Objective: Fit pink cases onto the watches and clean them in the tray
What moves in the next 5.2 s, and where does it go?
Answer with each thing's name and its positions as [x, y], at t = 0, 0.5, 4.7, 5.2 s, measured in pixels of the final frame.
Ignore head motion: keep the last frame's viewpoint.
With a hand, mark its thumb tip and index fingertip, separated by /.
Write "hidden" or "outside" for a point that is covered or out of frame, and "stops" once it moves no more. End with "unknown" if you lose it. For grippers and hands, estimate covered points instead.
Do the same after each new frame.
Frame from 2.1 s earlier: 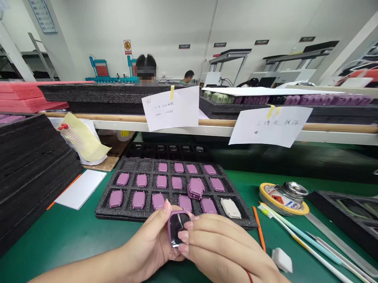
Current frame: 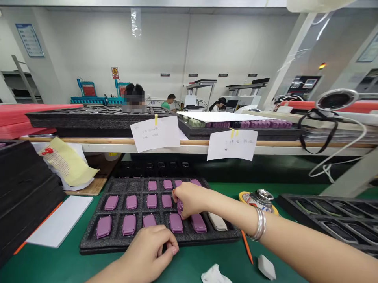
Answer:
purple-cased watch: [179, 201] [134, 181] [117, 186] [117, 186]
purple-cased watch: [181, 209] [132, 186] stops
left hand: [171, 247]/[176, 253] [170, 253]/[176, 254] [175, 238]/[173, 250] unknown
right hand: [172, 204]/[175, 201] [128, 183]/[129, 178] [146, 175]/[146, 171] [132, 175]/[133, 172]

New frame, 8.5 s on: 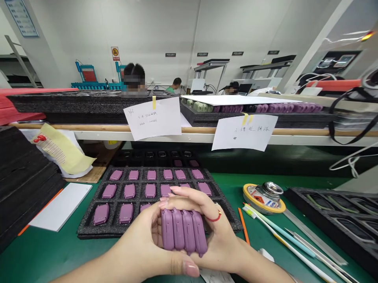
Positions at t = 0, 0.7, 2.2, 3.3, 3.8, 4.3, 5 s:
stack of purple watches: [183, 230] [188, 230] [193, 234] [194, 230] [189, 229] [174, 225] [170, 214]
left hand: [202, 261]/[194, 215] [205, 272]/[193, 214] [191, 257]/[199, 219] [189, 234]/[193, 212] [210, 276]/[190, 213] [202, 243]/[179, 208] [188, 223]/[172, 198]
right hand: [167, 254]/[174, 190] [174, 261]/[177, 184] [177, 253]/[183, 183] [178, 252]/[183, 184] [178, 268]/[181, 184] [161, 261]/[171, 188] [236, 206]/[238, 203]

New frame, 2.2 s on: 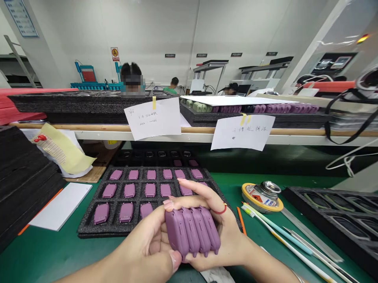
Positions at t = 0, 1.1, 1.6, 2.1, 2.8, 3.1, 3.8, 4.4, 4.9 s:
stack of purple watches: [193, 231] [194, 227] [189, 226] [174, 223] [170, 213] stops
orange pry stick: [242, 222] [242, 222] [242, 222] [242, 222] [248, 221] [281, 188] [247, 187] [186, 213] [184, 214]
left hand: [191, 252]/[199, 216] [189, 230]/[192, 210] [210, 271]/[190, 211] [201, 240]/[179, 207] [187, 221]/[172, 197] [185, 219]/[172, 198] unknown
right hand: [177, 250]/[183, 181] [178, 249]/[182, 182] [178, 264]/[181, 182] [161, 258]/[171, 187] [235, 205]/[237, 202] [274, 182]/[271, 176] [231, 186]/[227, 193] [172, 215]/[169, 224] [172, 218]/[167, 225]

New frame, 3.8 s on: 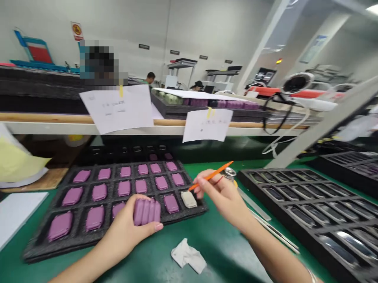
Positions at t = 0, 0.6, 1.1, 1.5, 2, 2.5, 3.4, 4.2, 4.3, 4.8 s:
orange pry stick: [211, 175] [158, 209] [157, 211] [159, 213] [160, 219] [162, 216] [219, 227] stops
small white sponge block: [251, 235] [251, 235] [251, 235] [251, 235] [251, 235] [251, 235] [251, 235] [165, 224] [154, 225] [148, 224]
right hand: [198, 176]/[196, 183] [144, 215]/[140, 225] [144, 218]/[139, 227] [143, 217]/[140, 227] [143, 221]/[141, 232] [142, 221]/[139, 233] [248, 212]/[246, 214] [166, 224]/[162, 224] [154, 227]/[150, 229] [148, 219]/[146, 225]

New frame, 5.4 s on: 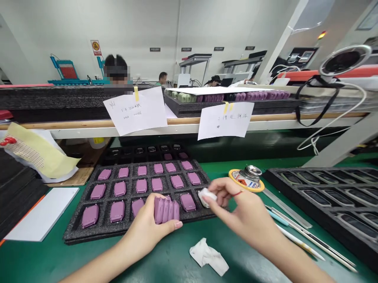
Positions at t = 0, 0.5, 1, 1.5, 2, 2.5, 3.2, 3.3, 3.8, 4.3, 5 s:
stack of purple watches: [167, 211] [167, 209] [161, 210] [161, 212] [166, 210] [166, 209] [159, 207] [161, 211] [165, 209] stops
small white sponge block: [207, 196] [206, 204] [156, 206] [156, 208] [175, 197] [205, 203] [241, 212] stops
white wiping cloth: [209, 256] [209, 256] [209, 256] [209, 256] [209, 256] [209, 256] [156, 213] [158, 205] [168, 195] [163, 194] [169, 195]
left hand: [179, 220]/[167, 203] [180, 220]/[167, 202] [174, 219]/[165, 208] [174, 219]/[163, 209] [177, 218]/[163, 207] [178, 218]/[166, 200] [174, 218]/[160, 208] [176, 218]/[161, 208] [178, 218]/[166, 204] [176, 217]/[165, 200] [176, 219]/[165, 204]
right hand: [207, 194]/[210, 195] [211, 207]/[205, 201] [162, 207]/[160, 212] [163, 208]/[161, 212] [177, 196]/[178, 196] [230, 212]/[230, 217] [157, 208]/[155, 213] [159, 205]/[156, 210] [166, 192]/[166, 195] [161, 192]/[162, 196] [167, 191]/[168, 197]

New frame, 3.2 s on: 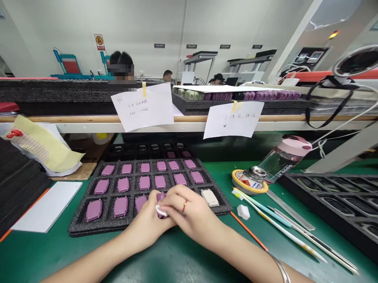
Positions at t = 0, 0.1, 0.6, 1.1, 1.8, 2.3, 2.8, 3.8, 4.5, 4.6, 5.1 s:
stack of purple watches: [162, 204] [165, 208] [169, 206] [169, 207] [168, 207] [170, 209] [184, 222] [184, 226] [176, 227] stops
white wiping cloth: [161, 210] [163, 202] [173, 192] [169, 191] [174, 192] [248, 256] stops
left hand: [178, 215]/[164, 205] [180, 215]/[165, 205] [181, 216]/[169, 201] [180, 214]/[169, 197] [180, 216]/[169, 201] [188, 219]/[172, 195] [166, 198]/[182, 193] [203, 253]/[186, 206] [204, 247]/[187, 205] [202, 243]/[185, 201] [190, 237]/[186, 212]
right hand: [162, 205]/[159, 210] [163, 201]/[161, 207] [170, 190]/[170, 192] [165, 189]/[166, 193] [171, 189]/[171, 194] [173, 239]/[165, 180] [168, 237]/[178, 172] [172, 258]/[181, 173] [163, 251]/[173, 183] [165, 262]/[174, 183] [187, 186]/[163, 179]

